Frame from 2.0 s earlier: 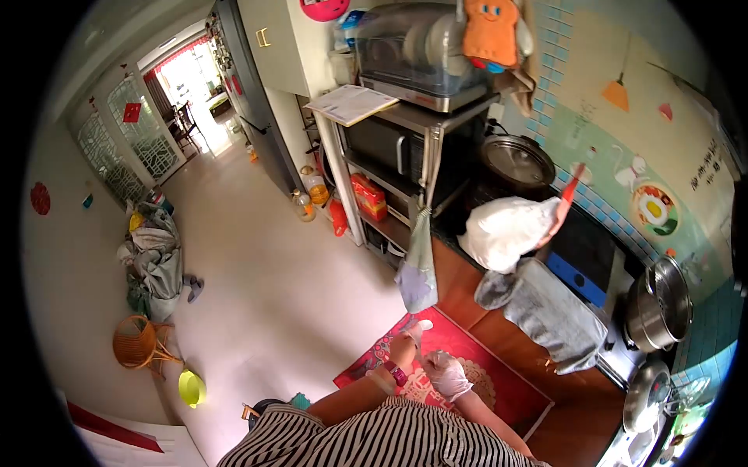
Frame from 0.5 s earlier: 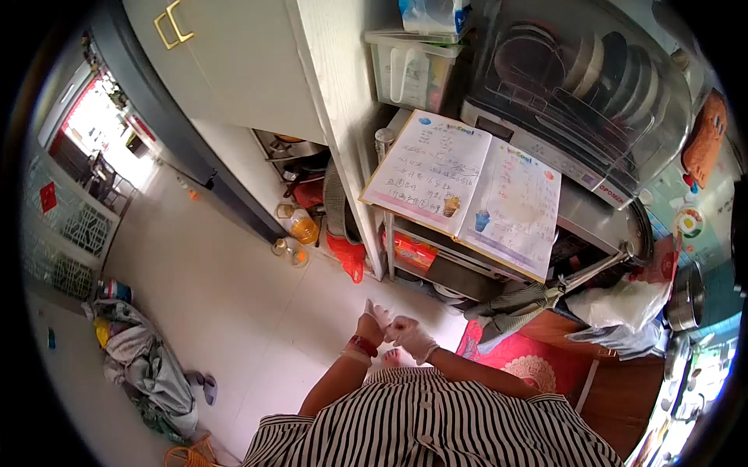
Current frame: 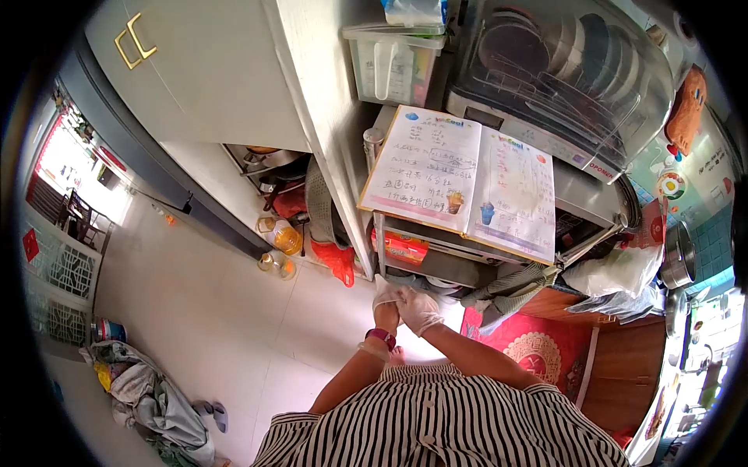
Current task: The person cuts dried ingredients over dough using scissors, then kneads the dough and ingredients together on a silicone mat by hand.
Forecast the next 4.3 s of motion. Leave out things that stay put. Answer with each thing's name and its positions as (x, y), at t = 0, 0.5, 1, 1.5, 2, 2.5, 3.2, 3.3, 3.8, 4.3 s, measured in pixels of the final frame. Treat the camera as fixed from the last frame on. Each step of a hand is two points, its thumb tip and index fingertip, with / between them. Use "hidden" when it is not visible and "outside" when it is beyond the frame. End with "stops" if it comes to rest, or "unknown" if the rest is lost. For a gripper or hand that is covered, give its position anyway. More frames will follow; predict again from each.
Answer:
left hand: (394, 290)/(399, 291) (352, 261)/(371, 253) (351, 259)/(380, 247) (389, 264)/(400, 274) (398, 281)/(387, 268) (364, 253)/(384, 245) (362, 256)/(404, 236) (372, 257)/(419, 238) (434, 340)/(483, 340) (448, 360)/(498, 361)
right hand: (395, 297)/(400, 291) (377, 307)/(380, 297) (381, 339)/(391, 337) (398, 303)/(391, 302) (383, 295)/(382, 277) (403, 303)/(409, 300) (376, 345)/(378, 335) (377, 346)/(379, 338) (423, 352)/(412, 359) (427, 347)/(412, 357)

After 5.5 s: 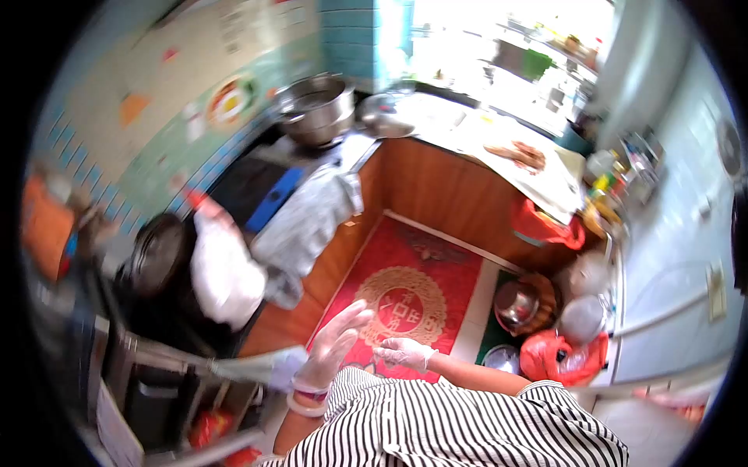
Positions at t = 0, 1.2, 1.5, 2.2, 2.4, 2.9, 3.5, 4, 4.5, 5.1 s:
brown dough: (514, 154) (532, 103) (538, 106) (522, 113) (521, 98) (516, 104) (519, 106) (521, 112) (516, 120) (514, 120)
left hand: (356, 333)/(360, 306) (527, 142)/(528, 134) (526, 148)/(526, 141) (524, 148)/(527, 142) (517, 140)/(519, 142) (523, 129)/(525, 133) (513, 132)/(511, 124) (508, 138)/(512, 133) (511, 142)/(511, 137) (495, 139)/(491, 122)
right hand: (375, 351)/(376, 352) (534, 142)/(541, 140) (526, 145)/(529, 140) (534, 150)/(538, 158) (522, 129)/(525, 133) (506, 143)/(509, 146) (525, 137)/(534, 135) (519, 146)/(520, 140) (515, 145)/(515, 147) (515, 143)/(519, 135)

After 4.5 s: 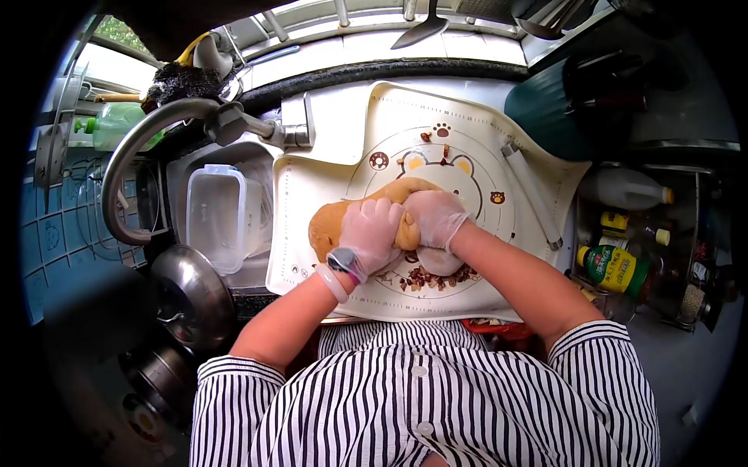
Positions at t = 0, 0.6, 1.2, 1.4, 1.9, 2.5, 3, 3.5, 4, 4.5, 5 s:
brown dough: (388, 222) (384, 228) (411, 244) (422, 233) (394, 227) (404, 210) (400, 219) (393, 221) (397, 225) (397, 226) (407, 211)
chopped dried red fruit pieces: (434, 279) (434, 279) (434, 280) (440, 271) (398, 238) hidden hidden hidden hidden hidden hidden
left hand: (399, 238)/(394, 215) (356, 261)/(320, 214) (404, 254)/(379, 231) (447, 241)/(420, 214) (372, 268)/(356, 247) (406, 241)/(389, 204) (265, 248)/(267, 252) (261, 252)/(261, 251) (265, 249)/(265, 248) (332, 250)/(334, 244) (405, 237)/(404, 224)
right hand: (411, 221)/(414, 217) (410, 241)/(414, 184) (426, 296)/(466, 257) (424, 275)/(449, 258) (393, 251)/(397, 231) (374, 209)/(395, 197) (373, 222)/(389, 212) (384, 248)/(387, 215) (318, 277)/(315, 269) (392, 260)/(392, 254) (400, 239)/(400, 236)

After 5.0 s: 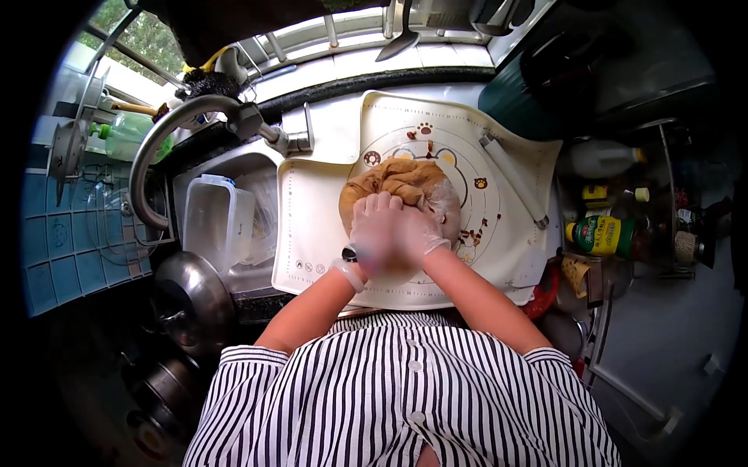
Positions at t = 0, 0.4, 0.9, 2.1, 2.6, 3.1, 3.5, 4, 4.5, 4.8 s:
brown dough: (400, 204) (404, 213) (401, 223) (404, 217) (394, 236) (390, 221) (398, 207) (404, 198) (413, 210) (419, 197)
left hand: (400, 221)/(397, 209) (386, 196)/(386, 159) (401, 215)/(383, 194) (389, 194)/(386, 150) (383, 233)/(373, 212) (388, 207)/(381, 196) (399, 187)/(392, 174) (382, 181)/(393, 182) (389, 209)/(406, 205) (391, 215)/(418, 209)
right hand: (395, 226)/(396, 225) (413, 142)/(418, 134) (415, 198)/(413, 192) (417, 195)/(437, 157) (386, 256)/(396, 248) (395, 212)/(405, 196) (405, 191)/(411, 172) (411, 278)/(419, 250) (447, 215)/(452, 209) (393, 213)/(425, 178)

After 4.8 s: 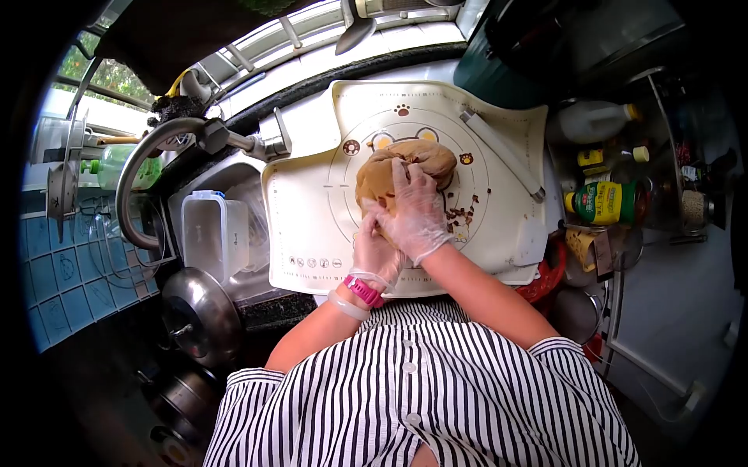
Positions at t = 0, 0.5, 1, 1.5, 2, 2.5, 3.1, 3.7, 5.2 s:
brown dough: (402, 183) (400, 179) (411, 171) (414, 173) (421, 184) (424, 183) (431, 191) (416, 166) (393, 210)
left hand: (371, 206)/(399, 196) (408, 238)/(377, 187) (410, 213)/(417, 182) (431, 182)/(418, 164) (436, 145)/(430, 121) (426, 129)/(412, 139) (451, 228)/(453, 174) (375, 144)/(406, 152) (381, 160)/(388, 165)
right hand: (371, 203)/(400, 163) (408, 178)/(416, 168) (405, 222)/(429, 170) (438, 156)/(441, 169) (422, 156)/(447, 128) (443, 133)/(450, 139) (441, 216)/(470, 183) (378, 200)/(421, 138) (394, 217)/(398, 175)

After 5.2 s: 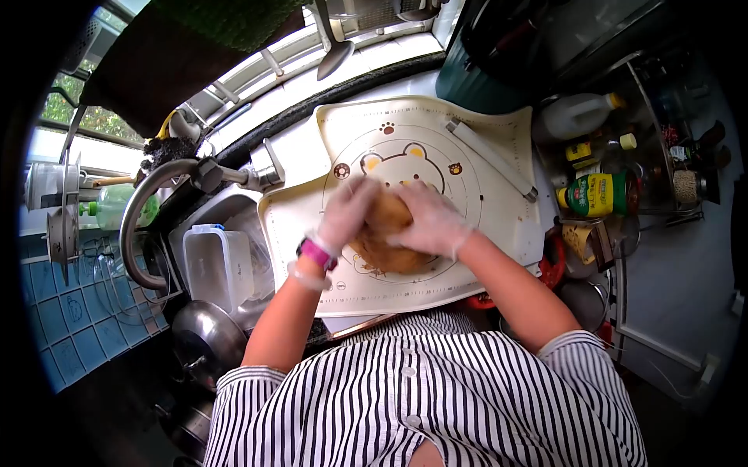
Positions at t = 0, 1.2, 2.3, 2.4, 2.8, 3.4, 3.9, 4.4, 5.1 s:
brown dough: (389, 230) (404, 215) (391, 219) (392, 215) (383, 208) (388, 196) (393, 227) (404, 218) (386, 245)
left hand: (372, 183)/(380, 186) (369, 177)/(360, 158) (373, 242)/(375, 226) (349, 238)/(341, 217) (380, 195)/(376, 185) (358, 138)/(365, 150) (424, 265)/(405, 243) (418, 242)/(407, 213) (402, 267)/(370, 215)
right hand: (391, 237)/(391, 195) (455, 207)/(472, 180) (388, 249)/(399, 233) (373, 233)/(393, 225) (372, 220)/(377, 216) (359, 182)/(362, 169) (416, 250)/(423, 245) (422, 233)/(427, 224) (385, 264)/(381, 231)

